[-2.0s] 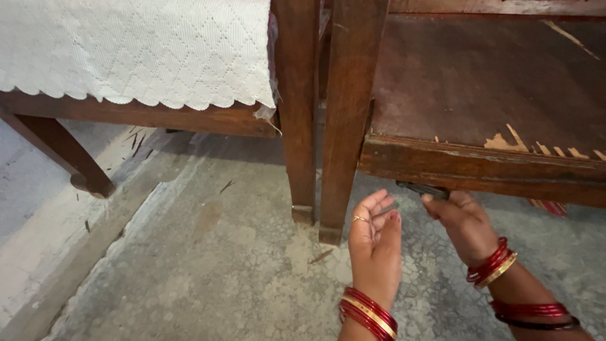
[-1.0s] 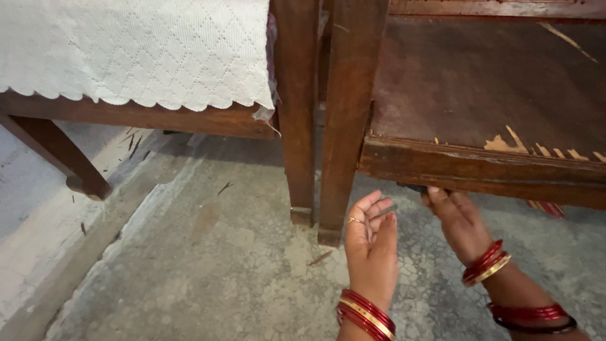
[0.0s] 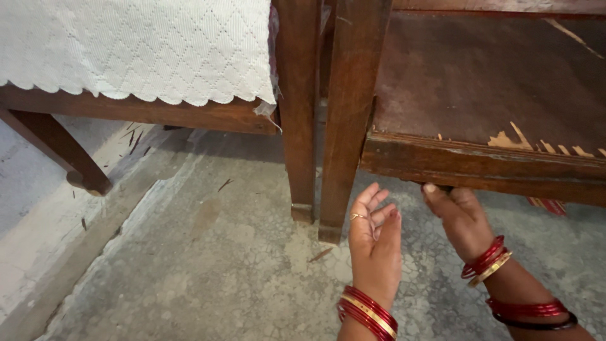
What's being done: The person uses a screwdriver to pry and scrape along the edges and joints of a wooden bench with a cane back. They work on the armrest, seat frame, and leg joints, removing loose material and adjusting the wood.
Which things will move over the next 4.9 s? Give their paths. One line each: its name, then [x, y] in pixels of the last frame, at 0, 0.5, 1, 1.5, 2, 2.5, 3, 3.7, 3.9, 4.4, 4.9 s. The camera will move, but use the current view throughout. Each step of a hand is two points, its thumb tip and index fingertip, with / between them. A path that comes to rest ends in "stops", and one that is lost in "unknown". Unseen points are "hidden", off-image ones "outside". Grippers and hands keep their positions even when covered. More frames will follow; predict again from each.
dark-handled screwdriver: [421, 185] [419, 183] [419, 183] [395, 207] [378, 232] [375, 232] [373, 229] [373, 230] [371, 231] stops
left hand: [396, 212]/[378, 186] [401, 210]/[382, 187] [400, 210]/[385, 188] [344, 230]/[326, 210] [341, 237]/[328, 217] [349, 238]/[326, 219] [348, 236]/[327, 221] [347, 233]/[326, 221] [346, 233]/[327, 220] [349, 228]/[334, 217] [352, 230]/[331, 218]
right hand: [431, 187]/[431, 210] [440, 184]/[434, 208] [443, 180]/[435, 202] [417, 213]/[413, 211] [393, 240]/[392, 234] [394, 231]/[390, 239] [392, 226]/[388, 229] [399, 229]/[388, 231] [393, 233]/[385, 230] [389, 233]/[385, 234] [385, 237]/[383, 240]

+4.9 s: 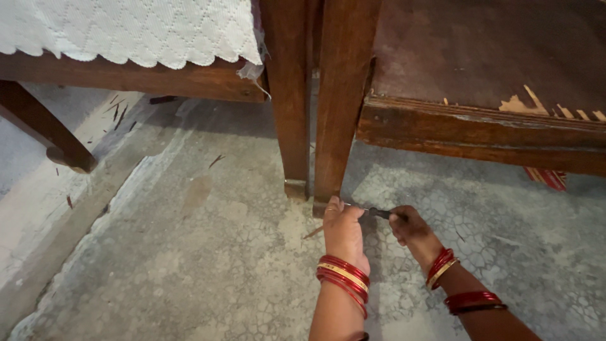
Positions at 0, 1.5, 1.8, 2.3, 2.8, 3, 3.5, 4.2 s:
dark-handled screwdriver: [375, 211] [441, 326] stops
left hand: [358, 208]/[336, 195] [550, 194]/outside [542, 161]/[584, 96] [586, 204]/outside [577, 195]/[583, 105] [565, 202]/[578, 108] outside unknown
right hand: [392, 216]/[390, 219] outside outside outside outside outside outside outside

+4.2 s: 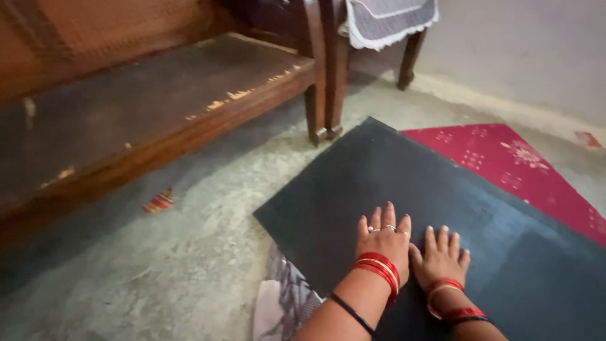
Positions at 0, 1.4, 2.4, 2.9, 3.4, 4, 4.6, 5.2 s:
left hand: [402, 252]/[405, 212] [275, 247]/[257, 216] [75, 198]/[59, 128] outside unknown
right hand: [410, 246]/[431, 227] [279, 243]/[280, 213] [173, 193]/[168, 138] outside outside outside unknown

